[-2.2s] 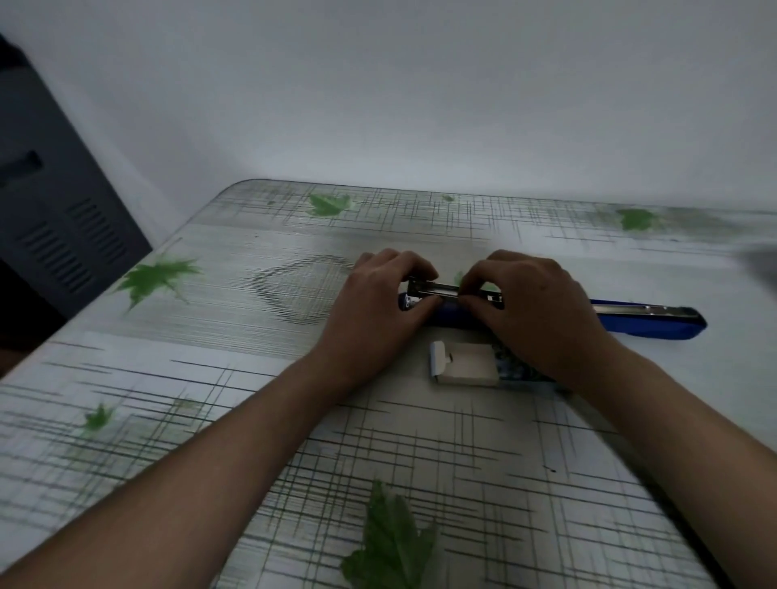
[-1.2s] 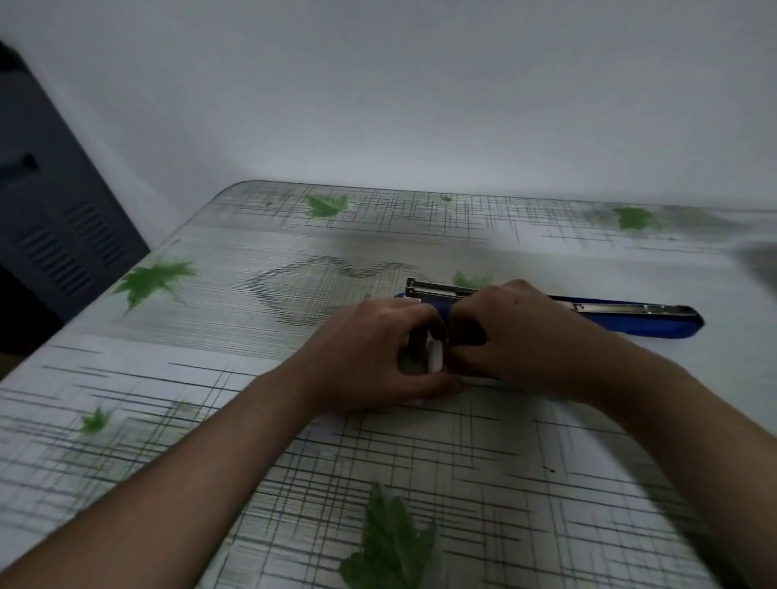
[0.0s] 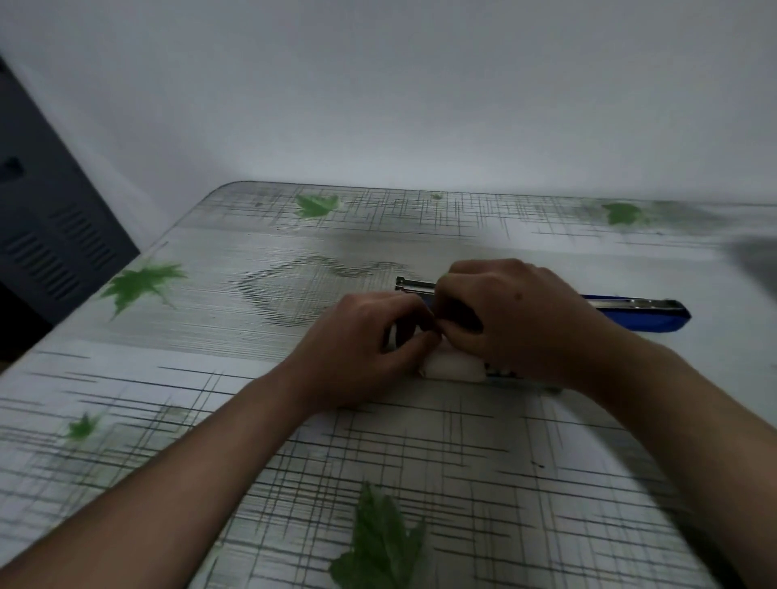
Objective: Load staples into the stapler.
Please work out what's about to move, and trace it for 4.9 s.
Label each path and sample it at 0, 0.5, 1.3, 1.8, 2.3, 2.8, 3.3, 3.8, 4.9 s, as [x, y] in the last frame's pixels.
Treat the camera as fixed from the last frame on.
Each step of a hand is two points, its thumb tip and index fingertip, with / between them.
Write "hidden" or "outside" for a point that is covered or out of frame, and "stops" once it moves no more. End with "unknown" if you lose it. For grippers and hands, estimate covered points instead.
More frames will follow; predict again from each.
blue stapler: [432, 294] [432, 294] [432, 294] [432, 294] [456, 315] stops
strip of metal staples: hidden [427, 317] [428, 304] [434, 284] [442, 284] [439, 288] [439, 289] [440, 290] hidden
left hand: [436, 331]/[433, 330] [425, 320]/[421, 312] [423, 305]/[416, 297] [428, 298]/[431, 269] [429, 302]/[442, 268] [427, 298]/[433, 276] [425, 293]/[427, 276] [423, 293]/[427, 278] [430, 298]/[435, 281]
right hand: [434, 323]/[440, 319] [427, 319]/[426, 315] [428, 310]/[433, 299] [440, 284]/[445, 272] [451, 279]/[455, 272] [448, 289]/[449, 280] [451, 290]/[449, 280] [455, 295]/[451, 281] [457, 296]/[458, 280]

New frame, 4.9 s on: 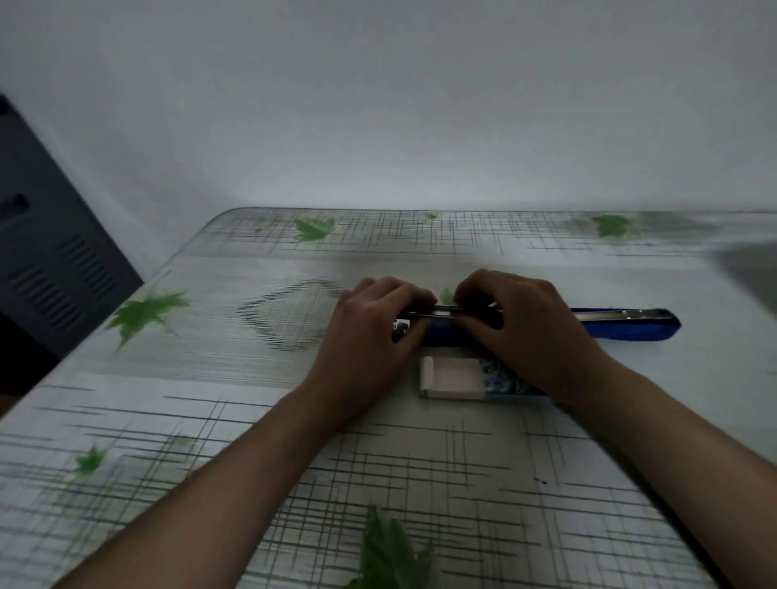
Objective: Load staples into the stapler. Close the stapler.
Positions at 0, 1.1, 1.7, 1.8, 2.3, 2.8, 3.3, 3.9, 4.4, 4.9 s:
blue stapler: [449, 333] [512, 329] [521, 327] [521, 328] [524, 328] [524, 326] [521, 326] [494, 326] [485, 327] [479, 325]
left hand: [428, 318]/[432, 301] [499, 330]/[499, 301] [518, 336]/[510, 310] [517, 336]/[510, 311] [514, 339]/[508, 311] [507, 338]/[503, 310] [496, 331]/[495, 306] [435, 317]/[443, 295] [426, 317]/[442, 297] [421, 319]/[431, 295]
right hand: [454, 315]/[454, 299] [594, 324]/[616, 285] [605, 321]/[644, 295] [607, 321]/[646, 302] [612, 311]/[657, 286] [648, 280]/[658, 259] [637, 249]/[649, 225] [606, 233]/[620, 194] [588, 229]/[603, 178] [552, 230]/[575, 157]

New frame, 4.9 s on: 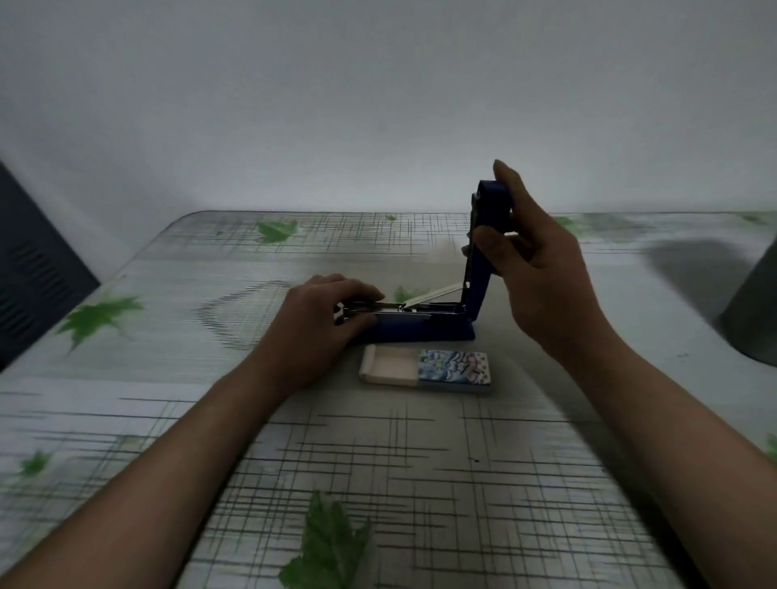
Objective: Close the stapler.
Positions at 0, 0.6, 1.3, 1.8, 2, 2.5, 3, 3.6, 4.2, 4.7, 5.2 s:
blue stapler: [421, 319] [413, 320] [401, 314] [399, 313] [401, 314] [400, 320] [397, 324] [395, 323] [400, 313] [426, 315] [426, 315]
left hand: [371, 316]/[381, 293] [359, 318]/[368, 293] [357, 316]/[354, 284] [364, 316]/[358, 280] [366, 314]/[362, 279] [364, 306]/[372, 279] [365, 316]/[371, 286] [367, 313]/[369, 287] [367, 303]/[370, 272] [360, 283]/[361, 261] [368, 336]/[374, 324]
right hand: [482, 230]/[498, 163] [429, 240]/[435, 188] [383, 278]/[377, 232] [378, 299]/[365, 265] [380, 299]/[367, 264] [385, 309]/[376, 287] [382, 312]/[374, 291] [381, 312]/[373, 291] [386, 303]/[385, 268] [417, 302]/[414, 261] [425, 377]/[433, 342]

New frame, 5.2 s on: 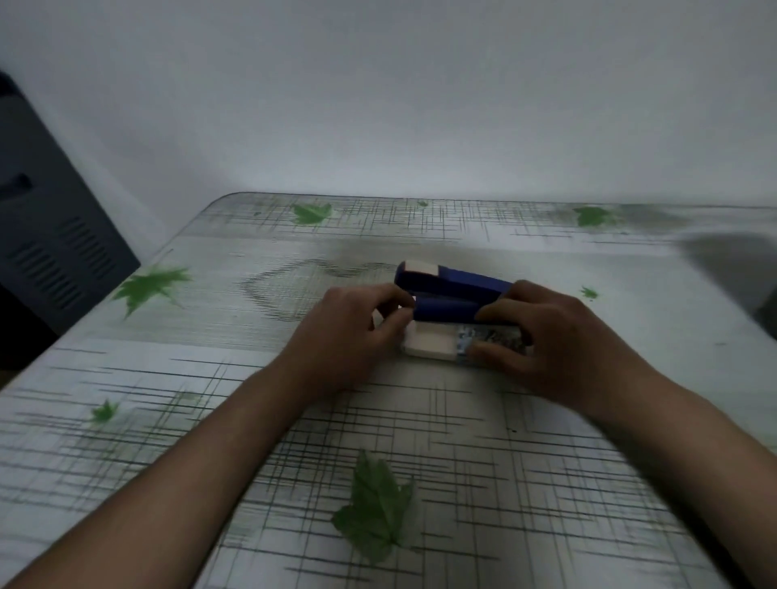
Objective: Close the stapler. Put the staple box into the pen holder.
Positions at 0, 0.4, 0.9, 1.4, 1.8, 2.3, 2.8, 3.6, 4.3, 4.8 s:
small patterned staple box: [464, 342] [467, 343] [463, 346] [456, 350] [457, 353] [477, 353] stops
left hand: [409, 310]/[413, 300] [417, 326]/[418, 319] [428, 332]/[429, 324] [425, 332]/[430, 323] [425, 339]/[428, 332] [473, 321]/[473, 286] [708, 308]/[694, 262] outside outside outside/[767, 236]
right hand: [468, 347]/[470, 319] [483, 361]/[478, 327] [458, 365]/[462, 331] [443, 368]/[448, 332] [442, 370]/[447, 331] [504, 313]/[502, 290] [743, 307]/[733, 273] outside outside outside

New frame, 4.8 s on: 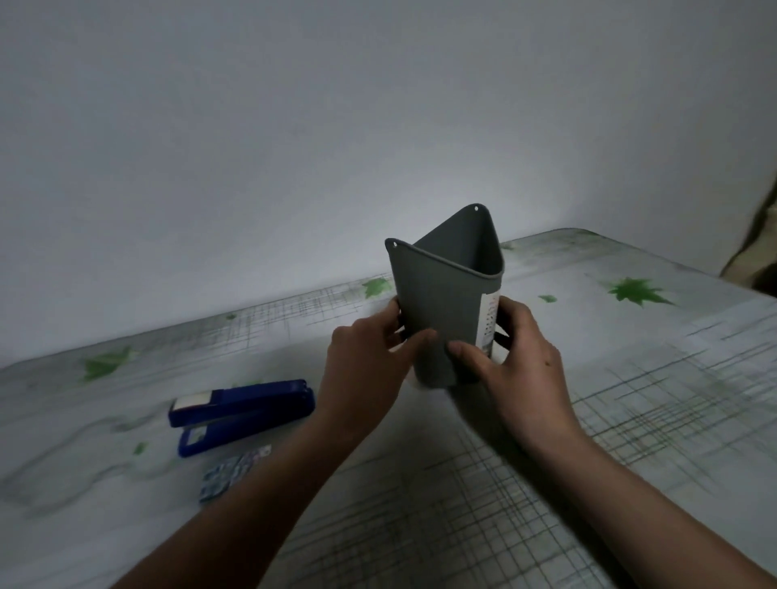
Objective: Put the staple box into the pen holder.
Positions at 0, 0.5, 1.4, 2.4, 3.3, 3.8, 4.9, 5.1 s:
small patterned staple box: [233, 474] [233, 474] [233, 474] [147, 386] hidden hidden hidden hidden
gray pen holder: [447, 298] [363, 346] [303, 390] [309, 388] [314, 385] [304, 388] [367, 332] [413, 305]
left hand: [431, 332]/[418, 301] [346, 395]/[326, 330] [292, 467]/[252, 386] [132, 409]/[133, 366] [249, 343]/[272, 336] [204, 412]/[224, 372] [360, 400]/[349, 358] [404, 365]/[393, 336]
right hand: [450, 345]/[486, 292] [371, 405]/[402, 336] [314, 473]/[354, 381] [302, 476]/[329, 381] [303, 481]/[326, 387] [296, 483]/[318, 392] [351, 420]/[380, 339] [397, 387]/[430, 313]

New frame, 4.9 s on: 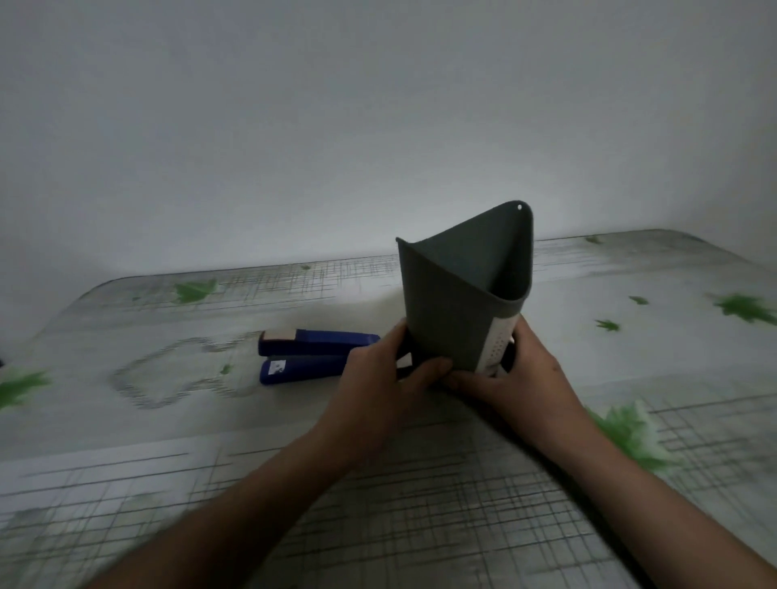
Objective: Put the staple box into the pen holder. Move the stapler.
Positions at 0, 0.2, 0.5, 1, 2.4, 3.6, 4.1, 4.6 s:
blue stapler: [322, 355] [322, 355] [322, 355] [322, 355] [322, 355] [320, 355] [342, 366] [347, 390]
gray pen holder: [465, 296] [512, 278] [559, 268] [591, 266] [592, 273] stops
left hand: [445, 362]/[435, 320] [492, 337]/[480, 308] [539, 317]/[528, 300] [572, 311]/[560, 291] [453, 310]/[453, 293] [271, 331]/[268, 326] [318, 315]/[318, 308] [339, 325]/[349, 317]
right hand: [439, 379]/[475, 306] [485, 357]/[527, 289] [539, 335]/[586, 277] [569, 329]/[594, 286] [472, 321]/[481, 310] [345, 357]/[338, 322] [338, 378]/[348, 351] [319, 404]/[342, 360]

